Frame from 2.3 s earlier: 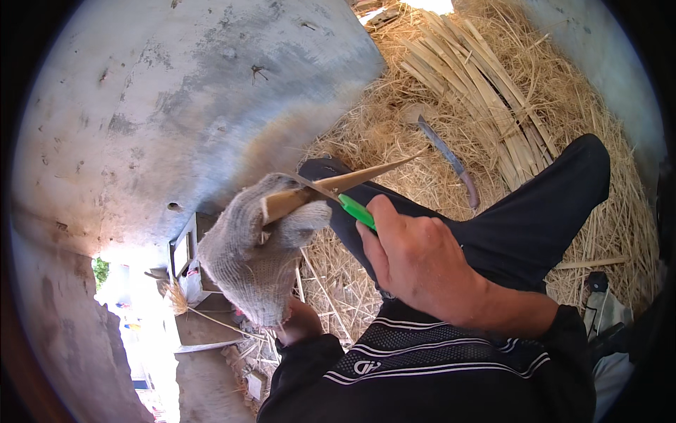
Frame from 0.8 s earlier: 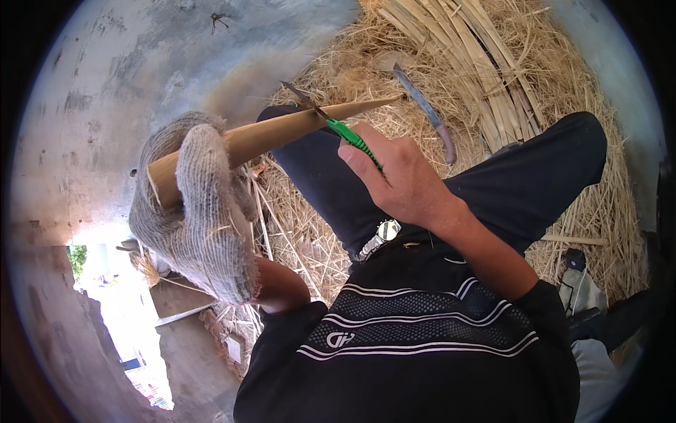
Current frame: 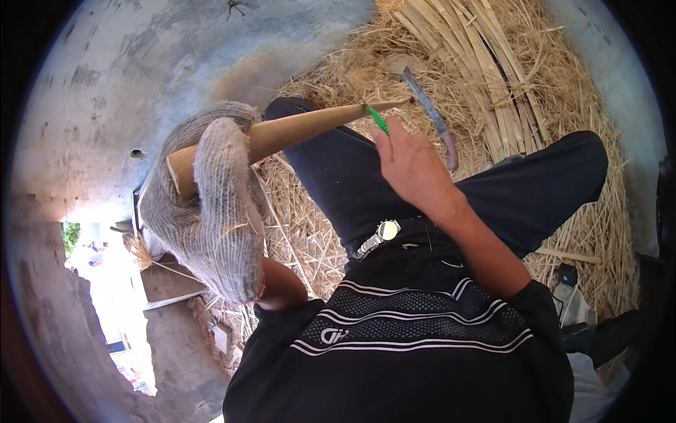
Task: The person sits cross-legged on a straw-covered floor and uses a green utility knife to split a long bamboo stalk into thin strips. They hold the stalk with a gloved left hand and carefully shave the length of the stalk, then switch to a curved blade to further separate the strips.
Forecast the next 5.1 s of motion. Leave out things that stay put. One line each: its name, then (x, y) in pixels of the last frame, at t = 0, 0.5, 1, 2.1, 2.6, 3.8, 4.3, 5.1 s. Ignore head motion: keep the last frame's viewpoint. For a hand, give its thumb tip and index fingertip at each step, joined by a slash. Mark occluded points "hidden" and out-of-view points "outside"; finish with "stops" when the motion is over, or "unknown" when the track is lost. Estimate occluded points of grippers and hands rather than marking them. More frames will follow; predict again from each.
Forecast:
long bamboo strip: (312, 124) (307, 134) (311, 130) (314, 136) (309, 139) (339, 123) (327, 122) (344, 137)
green utility knife: (378, 119) (351, 146) (377, 128) (380, 135) (366, 147) (397, 123) (375, 152) (355, 159)
left hand: (202, 149)/(202, 144) (208, 160)/(198, 157) (226, 154)/(202, 152) (208, 168)/(197, 159) (203, 163)/(198, 155) (246, 128)/(220, 126) (242, 136)/(226, 125) (254, 154)/(229, 165)
right hand: (376, 135)/(388, 135) (353, 171)/(365, 168) (378, 139)/(382, 144) (376, 145)/(389, 152) (368, 163)/(378, 166) (392, 132)/(401, 136) (372, 168)/(377, 166) (356, 180)/(368, 176)

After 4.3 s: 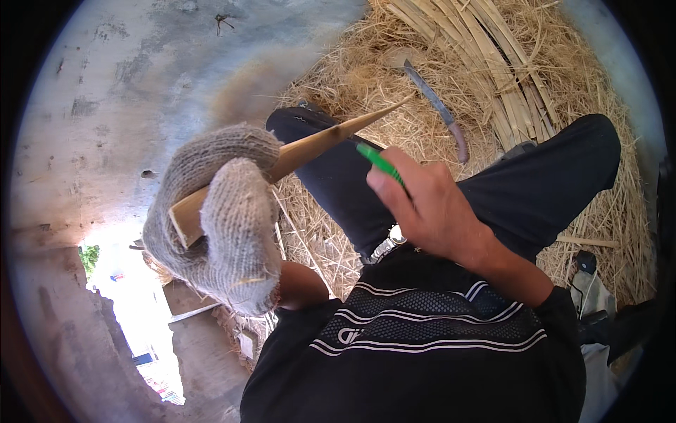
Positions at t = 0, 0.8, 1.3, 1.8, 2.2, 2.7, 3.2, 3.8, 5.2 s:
long bamboo strip: (312, 146) (339, 152) (344, 146) (332, 141) (319, 133) (299, 113) (293, 89) (293, 75) (288, 90)
green utility knife: (376, 160) (356, 169) (394, 148) (357, 159) (389, 126) (438, 130) (356, 105) (353, 96) (366, 100)
left hand: (221, 177)/(208, 162) (247, 180)/(220, 199) (250, 163)/(233, 192) (209, 169)/(211, 178) (185, 154)/(187, 155) (153, 125)/(172, 136) (127, 83)/(158, 108) (126, 73)/(155, 97) (152, 97)/(131, 87)
right hand: (374, 178)/(380, 174) (358, 193)/(372, 185) (389, 158)/(402, 161) (363, 168)/(374, 166) (374, 141)/(384, 138) (434, 138)/(437, 135) (355, 115)/(367, 116) (354, 110)/(365, 112) (372, 111)/(379, 110)

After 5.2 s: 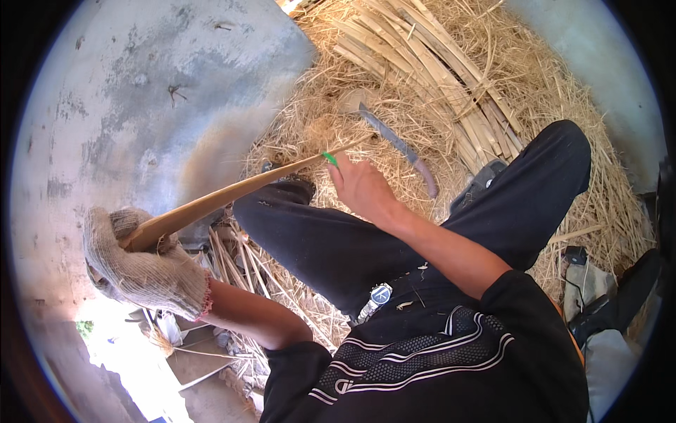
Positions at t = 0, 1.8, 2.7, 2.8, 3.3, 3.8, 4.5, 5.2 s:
long bamboo strip: (248, 186) (274, 75) (247, 89) (256, 80) (229, 98) (215, 85) (231, 63) outside
green utility knife: (331, 160) (348, 109) (359, 114) (367, 107) (429, 125) (356, 69) (408, 108) outside
right hand: (339, 171)/(345, 166) (374, 117)/(379, 119) (351, 123)/(355, 128) (354, 118)/(358, 124) (418, 132)/(426, 130) (352, 76)/(353, 83) (401, 119)/(406, 119) (331, 7)/outside

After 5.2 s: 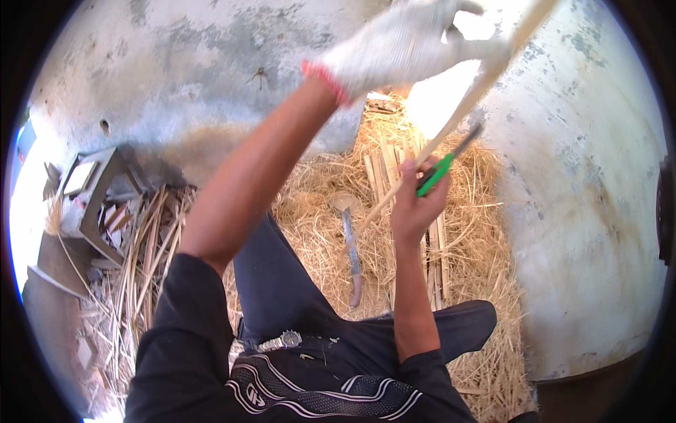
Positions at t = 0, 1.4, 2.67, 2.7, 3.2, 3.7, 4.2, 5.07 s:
long bamboo strip: (449, 127) (273, 202) (284, 247) (283, 248) (267, 261) (256, 231) (247, 122) (334, 151)
green utility knife: (441, 169) (333, 170) (310, 219) (310, 218) (301, 231) (306, 232) (322, 256) (367, 146)
left hand: (512, 52)/(473, 31) (280, 202)/(284, 219) (281, 261)/(276, 278) (280, 260)/(276, 278) (265, 265)/(260, 285) (249, 237)/(237, 238) (279, 157)/(273, 153) (353, 218)/(361, 212)
right hand: (410, 162)/(415, 157) (323, 184)/(343, 183) (302, 236)/(324, 236) (301, 236)/(320, 240) (296, 246)/(318, 244) (301, 248)/(317, 244) (321, 264)/(328, 266) (323, 152)/(334, 147)

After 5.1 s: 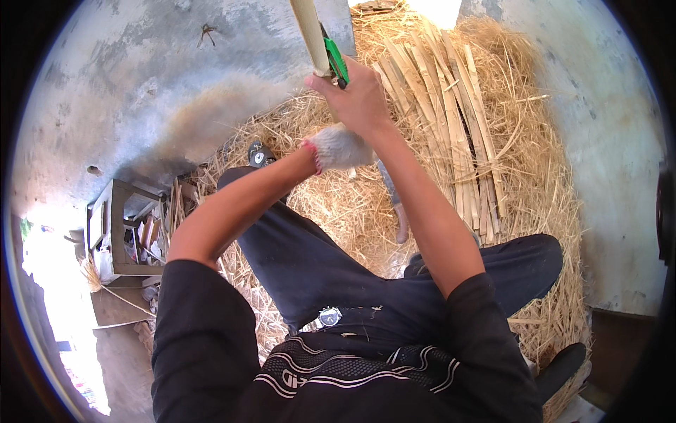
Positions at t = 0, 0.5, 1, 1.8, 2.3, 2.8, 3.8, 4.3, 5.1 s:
long bamboo strip: (323, 74) (300, 89) (315, 42) (347, 46) (354, 53) (358, 50) (370, 49) (376, 49) (376, 53)
green utility knife: (335, 59) (361, 108) (382, 224) stops
machete with wooden handle: (395, 196) (390, 189) (388, 187) (429, 137) (390, 137) (392, 132) (398, 136) (404, 147) (399, 156)
left hand: (378, 150)/(387, 139) outside unknown
right hand: (304, 83)/(321, 69) (345, 110)/(348, 116) (395, 219)/(407, 213) (427, 153)/(431, 168) (392, 152)/(395, 173) (393, 158)/(390, 179) (399, 146)/(406, 171) (415, 158)/(407, 182) (400, 166)/(395, 188)

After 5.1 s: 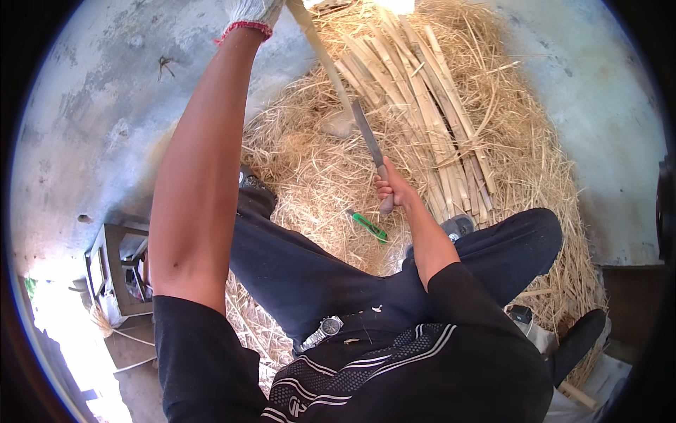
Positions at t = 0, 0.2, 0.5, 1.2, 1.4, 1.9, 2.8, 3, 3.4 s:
long bamboo strip: (321, 53) (314, 51) (325, 63) (330, 46) (326, 48) (331, 58) (324, 68) (318, 69) (329, 78)
right hand: (377, 162)/(375, 185) (376, 152)/(379, 174) (367, 156)/(376, 169) (376, 155)/(377, 174) (381, 151)/(379, 173) (381, 161)/(390, 176) (374, 169)/(376, 186) (382, 164)/(373, 185) (378, 165)/(385, 179)

